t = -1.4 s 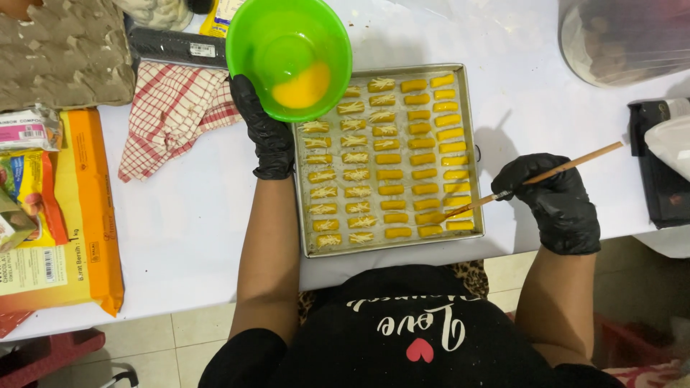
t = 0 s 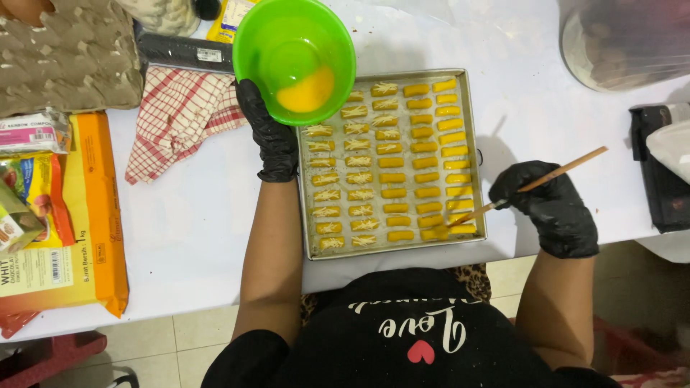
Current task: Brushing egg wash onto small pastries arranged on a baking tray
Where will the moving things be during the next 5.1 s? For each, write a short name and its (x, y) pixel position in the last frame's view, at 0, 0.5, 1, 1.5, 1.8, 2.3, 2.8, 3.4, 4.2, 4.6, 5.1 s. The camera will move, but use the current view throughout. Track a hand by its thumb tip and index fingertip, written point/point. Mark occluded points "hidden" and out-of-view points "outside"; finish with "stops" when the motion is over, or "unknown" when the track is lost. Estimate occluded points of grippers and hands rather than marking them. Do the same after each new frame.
wooden-handled pastry brush: (524, 189) (463, 77) (361, 45) (355, 63) (376, 33) (442, 24) (540, 91) (540, 89) (543, 107) (529, 114) (519, 110)
left hand: (257, 96)/(242, 83) (249, 81)/(247, 61) (253, 86)/(250, 71) (252, 88)/(248, 72) (253, 86)/(254, 69) (251, 81)/(250, 62) (252, 85)/(247, 64) (248, 89)/(243, 69) stops
right hand: (520, 204)/(509, 191) (446, 78)/(453, 63) (346, 54)/(355, 25) (327, 68)/(328, 50) (358, 31)/(365, 18) (467, 19)/(465, 13) (559, 91)/(557, 90) (540, 88)/(542, 89) (533, 99)/(541, 100) (508, 99)/(526, 98) (491, 99)/(504, 98)

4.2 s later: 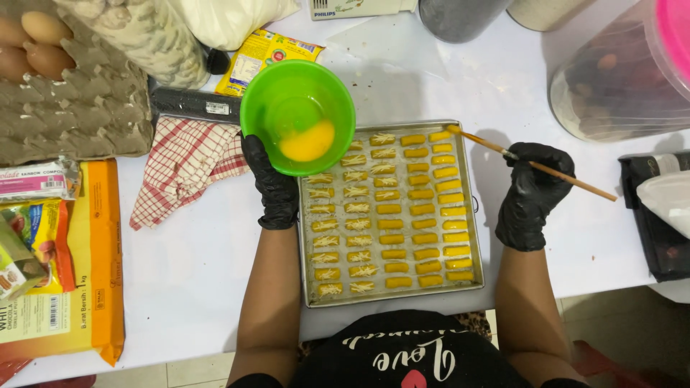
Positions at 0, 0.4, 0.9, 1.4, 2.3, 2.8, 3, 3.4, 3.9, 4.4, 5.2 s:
wooden-handled pastry brush: (532, 163) (519, 169) (508, 166) (509, 165) (518, 165) (518, 165) (515, 167) (500, 171) (508, 167) (418, 135) (350, 126)
right hand: (522, 154)/(529, 157) (498, 154)/(514, 154) (482, 154)/(493, 155) (495, 149)/(498, 156) (502, 149)/(510, 153) (528, 155)/(521, 162) (501, 154)/(498, 157) (485, 160)/(490, 157) (497, 159)/(488, 160) (389, 143)/(400, 122) (335, 131)/(325, 122)

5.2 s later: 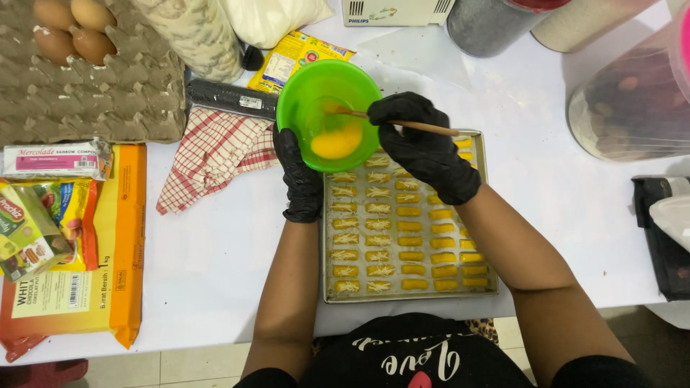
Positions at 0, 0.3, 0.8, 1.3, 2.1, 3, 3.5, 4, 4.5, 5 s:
wooden-handled pastry brush: (392, 121) (508, 107) (544, 140) (549, 144) (561, 150) (575, 155) (573, 155) (562, 154) (569, 157) (577, 160)
right hand: (375, 125)/(369, 115) (480, 97)/(496, 94) (564, 139)/(564, 135) (544, 148)/(552, 142) (553, 148)/(560, 142) (561, 155)/(572, 148) (559, 154)/(576, 144) (546, 158)/(552, 148) (554, 159)/(561, 149) (562, 158)/(575, 151)

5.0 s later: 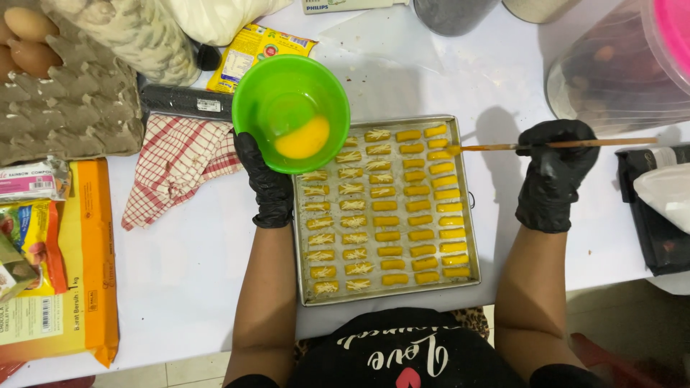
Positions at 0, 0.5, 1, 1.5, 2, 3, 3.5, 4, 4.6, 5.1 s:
wooden-handled pastry brush: (551, 144) (551, 146) (555, 145) (554, 146) (553, 145) (567, 133) (506, 118) (514, 121) (560, 125) (535, 168)
right hand: (536, 143)/(548, 135) (534, 153)/(544, 138) (539, 152)/(547, 139) (538, 155)/(541, 141) (541, 149)/(550, 138) (577, 130)/(580, 128) (528, 113)/(523, 113) (517, 117)/(523, 112) (539, 118)/(565, 107) (512, 163)/(534, 154)

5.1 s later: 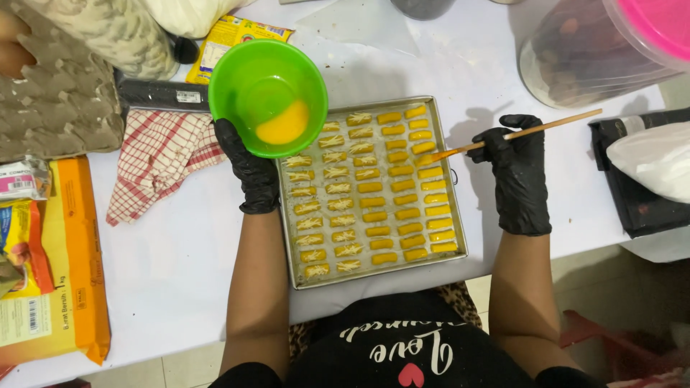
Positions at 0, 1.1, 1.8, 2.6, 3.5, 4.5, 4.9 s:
wooden-handled pastry brush: (509, 136) (464, 203) (458, 218) (521, 167) (508, 179) (507, 175) (534, 166)
right hand: (487, 133)/(507, 123) (450, 198)/(450, 190) (442, 205)/(442, 192) (504, 161)/(513, 160) (482, 170)/(491, 164) (478, 166)/(484, 164) (499, 164)/(511, 156)

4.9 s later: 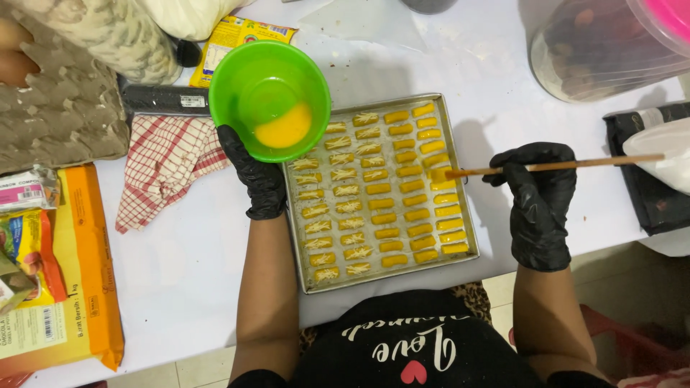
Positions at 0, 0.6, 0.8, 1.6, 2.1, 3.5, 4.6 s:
wooden-handled pastry brush: (548, 166) (542, 180) (533, 178) (529, 183) (538, 185) (541, 190) (523, 191)
right hand: (511, 164)/(523, 155) (509, 185)/(522, 173) (506, 185)/(518, 175) (497, 183)/(500, 176) (503, 192)/(519, 177) (507, 190)/(505, 181) (497, 196)/(493, 188)

